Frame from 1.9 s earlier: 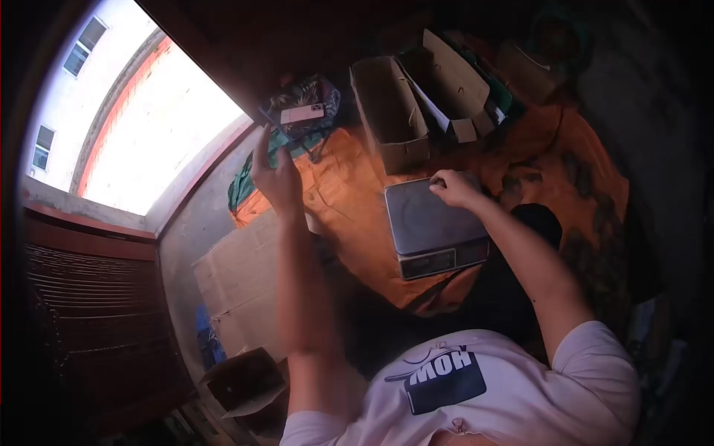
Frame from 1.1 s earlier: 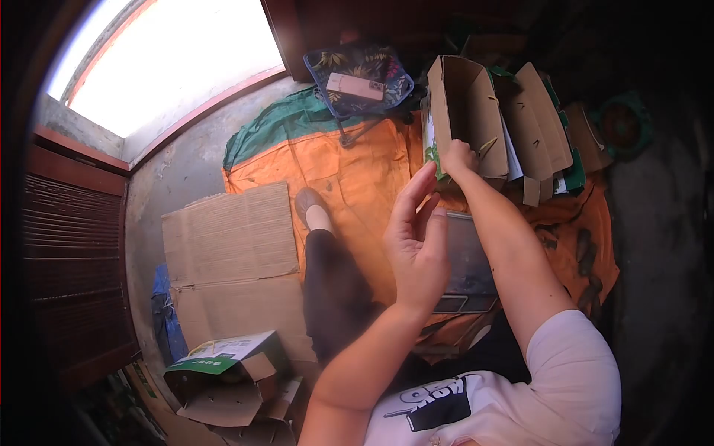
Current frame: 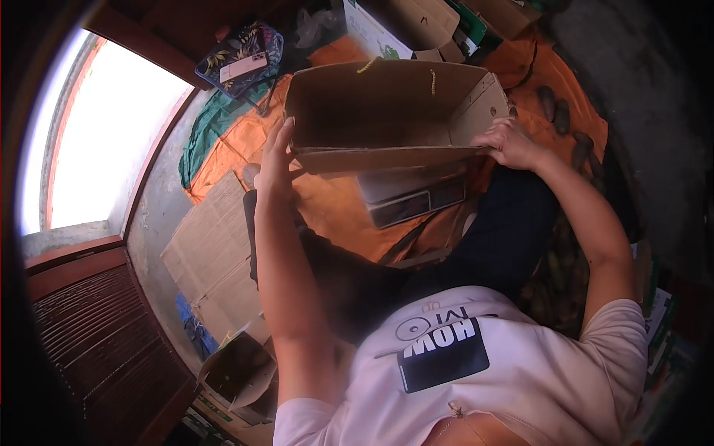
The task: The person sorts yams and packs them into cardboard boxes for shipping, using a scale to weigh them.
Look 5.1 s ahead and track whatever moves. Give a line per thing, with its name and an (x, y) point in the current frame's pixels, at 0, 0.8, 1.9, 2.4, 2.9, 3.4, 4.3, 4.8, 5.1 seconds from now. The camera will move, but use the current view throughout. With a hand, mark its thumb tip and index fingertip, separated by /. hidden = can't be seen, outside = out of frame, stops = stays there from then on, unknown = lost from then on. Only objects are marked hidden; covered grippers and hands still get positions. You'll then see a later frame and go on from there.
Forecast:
open cardboard box with yellow rope handles: (393, 116) (431, 143) (419, 144) stops
plump brown yam: hidden hidden (526, 280) (535, 255) (549, 208) (561, 107) (371, 170) hidden hidden
left hand: (285, 120)/(287, 119) (352, 183)/(351, 168) (247, 188)/(243, 185) (245, 204)/(226, 190) (271, 161)/(248, 142) (345, 124)/(331, 97) (326, 156)/(333, 117) (315, 124)/(307, 104) (289, 128)/(277, 128)
right hand: (486, 152)/(479, 145) (559, 131)/(552, 115) (528, 289)/(531, 271) (524, 277)/(530, 266) (539, 229)/(547, 220) (565, 126)/(568, 80) (385, 175)/(375, 161) (602, 189)/(602, 181) (561, 272)/(562, 269)

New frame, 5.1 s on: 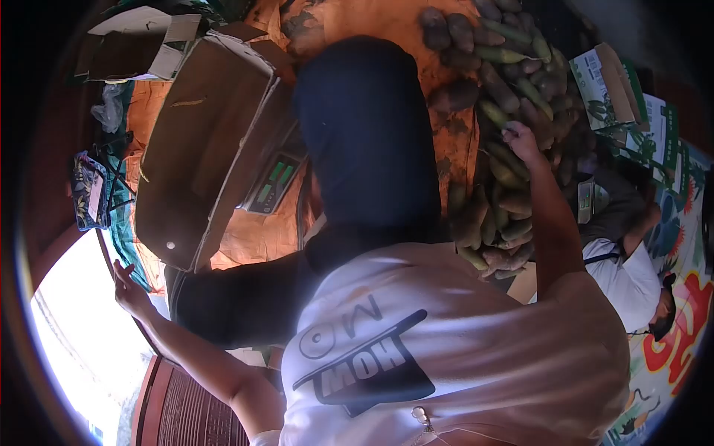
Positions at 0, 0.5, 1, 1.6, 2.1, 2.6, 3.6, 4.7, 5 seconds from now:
long green yam with thin root: (509, 159) (506, 159) (502, 147) (494, 128) (121, 119) hidden hidden hidden hidden
tapered brown yam: hidden hidden hidden hidden hidden hidden hidden (459, 128) (449, 139)
left hand: (118, 263)/(120, 259) (128, 298)/(118, 292) (134, 305)/(121, 297) (117, 274)/(107, 264) (137, 219)/(133, 203) (143, 232)/(140, 210) (120, 231)/(110, 224) (125, 301)/(107, 292) (121, 289)/(103, 280)
right hand: (503, 131)/(504, 125) (489, 170)/(496, 154) (488, 163)/(493, 162) (499, 98)/(495, 100) unknown

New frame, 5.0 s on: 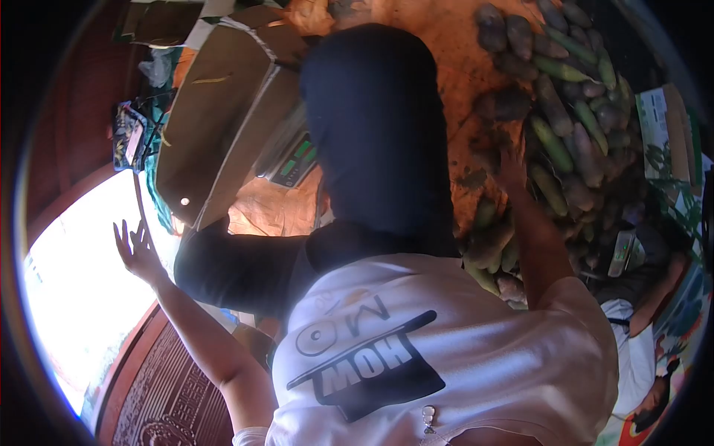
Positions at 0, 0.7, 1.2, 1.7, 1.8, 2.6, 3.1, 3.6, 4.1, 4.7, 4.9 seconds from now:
open cardboard box with yellow rope handles: (225, 120) (225, 120) (216, 136) (199, 147) (196, 148) (163, 182) (160, 183) (176, 167) (178, 163) (219, 127) (224, 123)
tapered brown yam: (489, 151) (520, 67) (190, 105) (266, 120) (278, 113) (281, 102) stops
left hand: (130, 233)/(117, 223) (134, 184)/(130, 176) (157, 163)/(156, 152) (155, 168)/(160, 158) (155, 167)/(160, 157) (159, 176)/(150, 160) (153, 212)/(140, 200) (180, 190)/(170, 171) (158, 175)/(170, 171) (224, 160)/(220, 149) (233, 158)/(230, 147)
right hand: (495, 174)/(504, 145) (506, 91)/(533, 64) (181, 131)/(150, 113) (257, 122)/(244, 116) (270, 111)/(258, 108) (180, 148)/(169, 143) (182, 153)/(183, 147) (201, 18)/(220, 6) (454, 64)/(442, 63) (457, 165)/(456, 162) (455, 175)/(454, 173)

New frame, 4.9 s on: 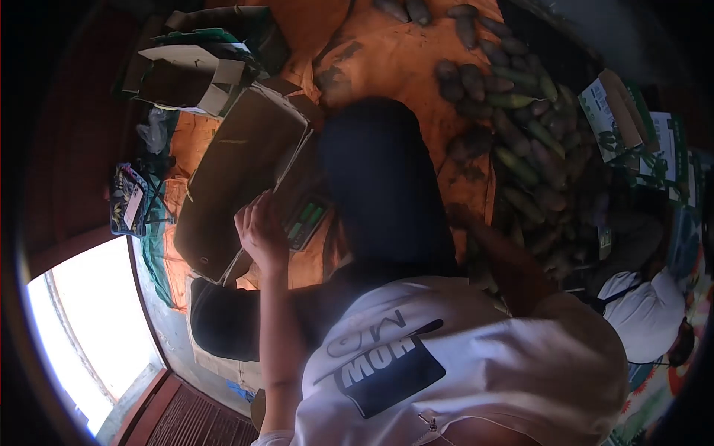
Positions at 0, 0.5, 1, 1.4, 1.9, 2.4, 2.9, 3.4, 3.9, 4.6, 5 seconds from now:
long purplish-brown yam: hidden (489, 201) (544, 162) (526, 148) (525, 89) (237, 166) (251, 163) stops
left hand: (270, 204)/(268, 194) (273, 196)/(268, 184) (249, 231)/(246, 217) (212, 265)/(207, 251) (176, 219)/(163, 211) (182, 208)/(182, 203) (182, 212)/(187, 210) (170, 209)/(181, 209) (166, 244)/(162, 214) (246, 262)/(241, 208) (255, 240)/(241, 195)
right hand: (443, 211)/(442, 210) (482, 197)/(482, 196) (546, 180)/(560, 163) (536, 177)/(553, 159) (537, 114)/(548, 89) (248, 164)/(211, 146) (263, 154)/(240, 150) (384, 29)/(381, 18) (486, 188)/(484, 185) (456, 218)/(454, 212) (485, 212)/(489, 200)

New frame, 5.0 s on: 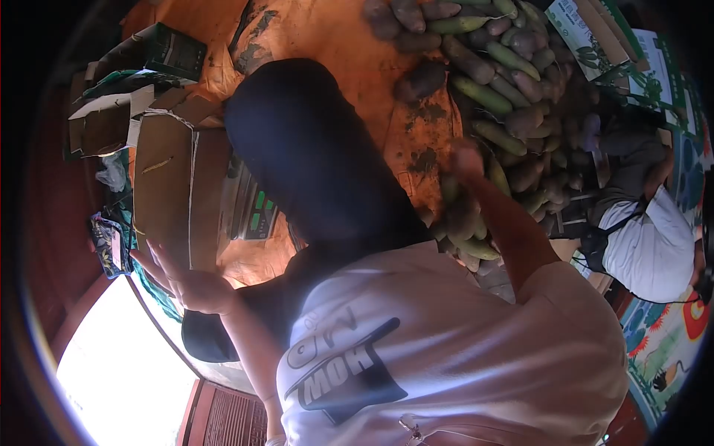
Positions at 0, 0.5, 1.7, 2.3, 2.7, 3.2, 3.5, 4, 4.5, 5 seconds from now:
thick brown yam: hidden (532, 101) (140, 206) (204, 205) (204, 196) stops
pointed brown yam: (463, 219) (463, 219) (463, 219) (463, 219) (463, 219) (463, 219) (463, 219) (469, 195) (451, 186) (356, 9)
left hand: (169, 280)/(152, 239) (153, 305)/(124, 290) (139, 259)/(139, 252) (140, 259)/(139, 250) (137, 257)/(137, 249) (120, 286)/(127, 265) (135, 309)/(133, 298) (152, 309)/(139, 306) (148, 306)/(134, 301) (129, 256)/(129, 250)
right hand: (449, 157)/(451, 142) (513, 109)/(529, 108) (140, 230)/(124, 205) (203, 205)/(187, 195) (126, 207)/(112, 201) (494, 95)/(495, 83) (496, 154)/(499, 150) (456, 207)/(481, 195) (449, 202)/(473, 181) (382, 42)/outside

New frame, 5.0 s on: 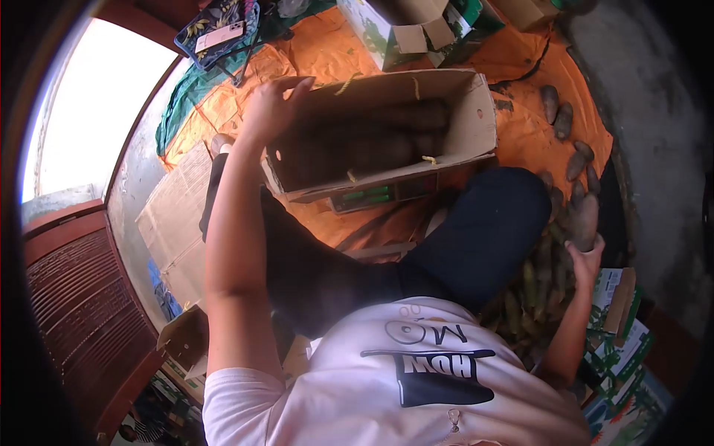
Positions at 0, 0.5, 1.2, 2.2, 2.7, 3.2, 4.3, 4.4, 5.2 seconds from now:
open cardboard box with yellow rope handles: (382, 134) (386, 132) (384, 135) (383, 132) (383, 132) (383, 132) (381, 135) (380, 138) (422, 161)
pointed brown yam: (582, 221) (350, 145) (345, 128) stops
curved green yam: hidden hidden hidden (454, 334) (456, 316) (587, 226) (417, 128) stops
left hand: (309, 83)/(306, 78) (298, 104)/(304, 99) (307, 102)/(309, 94) (201, 147)/(197, 129) (205, 150)/(206, 126) (261, 92)/(264, 74) (311, 92)/(315, 86) (314, 93)/(316, 86) (410, 233)/(431, 222)
right hand: (571, 243)/(596, 232) (378, 149)/(349, 115) (573, 212)/(578, 202) (462, 306)/(476, 302) (464, 307)/(474, 299) (595, 236)/(609, 226) (497, 114)/(501, 95) (542, 125)/(545, 113) (529, 273)/(531, 269)

